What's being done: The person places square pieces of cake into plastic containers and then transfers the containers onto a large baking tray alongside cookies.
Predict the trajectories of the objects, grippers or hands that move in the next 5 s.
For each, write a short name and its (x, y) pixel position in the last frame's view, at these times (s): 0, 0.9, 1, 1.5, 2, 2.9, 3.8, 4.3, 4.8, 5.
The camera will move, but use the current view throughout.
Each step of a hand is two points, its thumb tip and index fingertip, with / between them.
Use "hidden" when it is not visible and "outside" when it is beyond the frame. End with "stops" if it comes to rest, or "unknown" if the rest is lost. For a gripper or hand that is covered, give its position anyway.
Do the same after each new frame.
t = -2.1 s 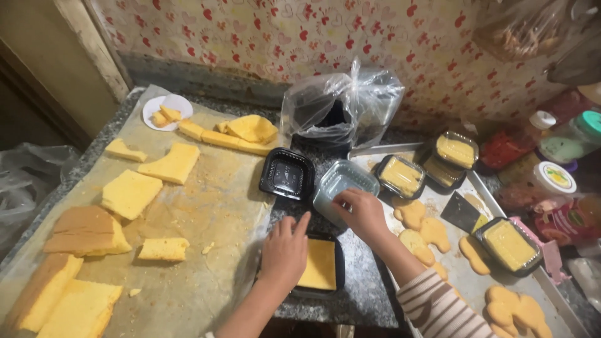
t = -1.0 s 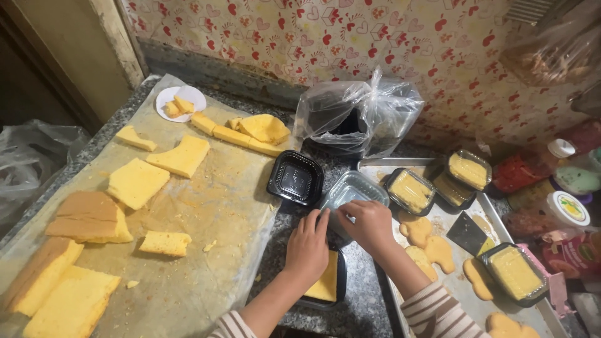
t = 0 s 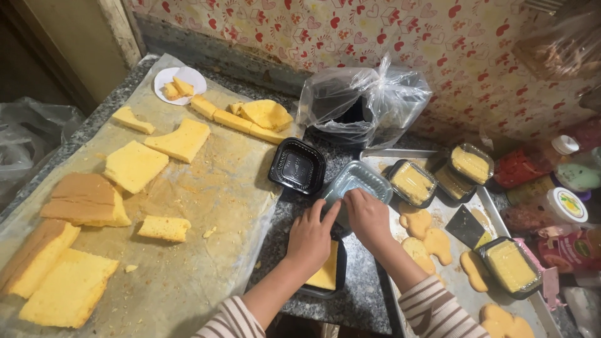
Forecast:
black plastic container with cake: (325, 269) (325, 269) (325, 269) (325, 269) (325, 269) (303, 268) (302, 268) (305, 266) (312, 269) (316, 270)
clear plastic lid: (359, 187) (325, 234) (311, 235) (303, 327) (300, 309) (305, 271) (303, 267) (307, 264) (313, 266) (318, 267)
left hand: (323, 232)/(338, 203) (339, 248)/(291, 178) (326, 249)/(282, 183) (292, 301)/(298, 292) (288, 296)/(291, 285) (286, 252)/(286, 250) (279, 264)/(280, 245) (285, 269)/(290, 240) (299, 267)/(277, 250) (301, 270)/(281, 255)
right hand: (346, 196)/(350, 200) (358, 234)/(339, 241) (341, 252)/(330, 237) (324, 281)/(323, 260) (301, 322)/(314, 264) (321, 293)/(339, 246) (299, 292)/(298, 245) (299, 289)/(298, 245) (343, 287)/(341, 276) (341, 291)/(340, 287)

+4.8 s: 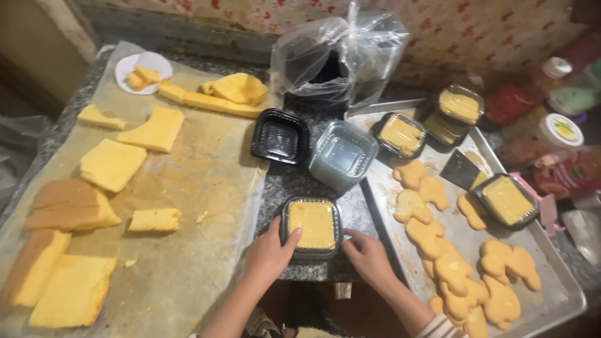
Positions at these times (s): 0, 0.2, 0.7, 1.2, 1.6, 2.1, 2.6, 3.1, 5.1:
black plastic container with cake: (311, 229) (316, 229) (457, 196) (534, 188) (540, 192) stops
clear plastic lid: (311, 225) (315, 226) (458, 193) (538, 185) (543, 189) stops
black plastic container: (280, 137) (280, 137) (280, 137) (280, 137) (280, 137) (279, 131) (281, 128) (295, 214) (297, 223)
left hand: (299, 229)/(276, 217) (302, 232)/(281, 222) (314, 237)/(305, 219) (306, 240)/(302, 224) (313, 237)/(313, 219) (274, 216)/(273, 201) (262, 179)/(267, 154) (272, 206)/(257, 191) (87, 202)/(10, 174)
right hand: (345, 242)/(343, 232) (344, 245)/(343, 242) (472, 227)/(475, 224) (539, 218)/(547, 222) (368, 168)/(370, 166) (260, 155)/(267, 152) (273, 143)/(274, 143) (311, 237)/(314, 239) (285, 224)/(282, 224)

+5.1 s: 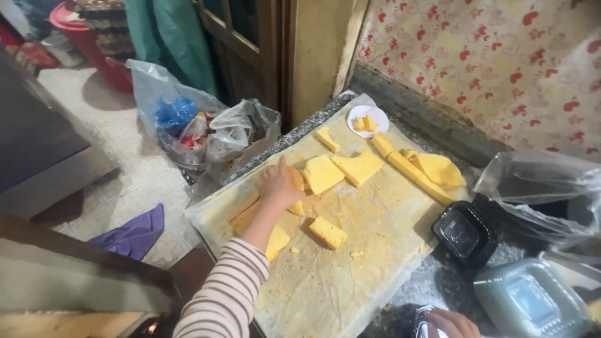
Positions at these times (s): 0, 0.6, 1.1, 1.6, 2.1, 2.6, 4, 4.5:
black plastic container: (432, 324) outside outside outside outside outside outside outside
square cake piece with brown crust: (292, 188) (317, 198) (422, 334) outside outside outside stops
left hand: (305, 196)/(282, 155) (302, 190)/(328, 180) (416, 299)/(423, 319) outside/(424, 323) (424, 331)/(424, 322) outside/(427, 321) (499, 328)/(515, 314) (493, 328)/(520, 318)
right hand: (427, 318)/(423, 314) (390, 309)/(391, 289) outside/(446, 305) outside/(453, 334) outside outside (527, 319)/(534, 325) (536, 321)/(536, 320)

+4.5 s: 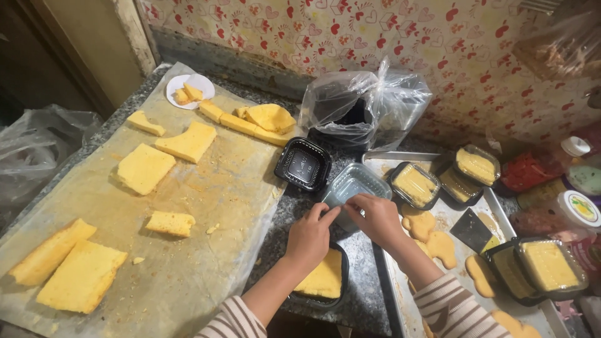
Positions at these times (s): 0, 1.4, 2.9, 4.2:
clear plastic lid: (358, 191) (356, 191) (262, 262) (256, 256)
spare clear plastic lid: hidden hidden (278, 253) (352, 202)
left hand: (323, 228)/(337, 211) (332, 206)/(323, 198) (280, 283)/(241, 205) (265, 256)/(243, 215)
right hand: (347, 207)/(347, 206) (338, 202)/(340, 203) (291, 289)/(288, 292) (378, 217)/(366, 222)

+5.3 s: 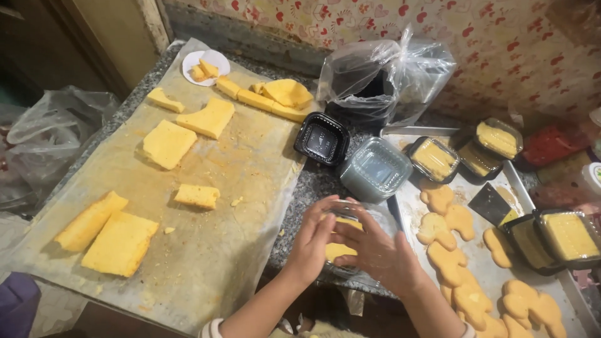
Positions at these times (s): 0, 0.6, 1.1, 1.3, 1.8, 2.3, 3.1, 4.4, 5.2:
black plastic container: (344, 244) (330, 243) (336, 238) (337, 237) (338, 236) (338, 235) (350, 238) (593, 324) hidden
square cake piece with brown crust: (343, 240) (332, 241) (339, 235) (340, 234) (341, 234) (341, 233) (352, 236) (599, 322) hidden
clear plastic lid: (355, 235) (335, 240) (341, 234) (341, 233) (343, 233) (343, 232) (351, 234) outside hidden
left hand: (329, 217)/(338, 200) (305, 231)/(308, 231) (309, 247)/(315, 234) (313, 249)/(316, 250) (313, 246)/(315, 250) (316, 240)/(315, 229) (351, 234)/(349, 206) (346, 248)/(329, 221) (320, 255)/(322, 236)
right hand: (396, 232)/(343, 204) (326, 274)/(319, 233) (332, 263)/(326, 224) (332, 260)/(326, 223) (336, 257)/(334, 220) (332, 255)/(335, 220) (373, 254)/(377, 239) outside (333, 192)/(330, 182)

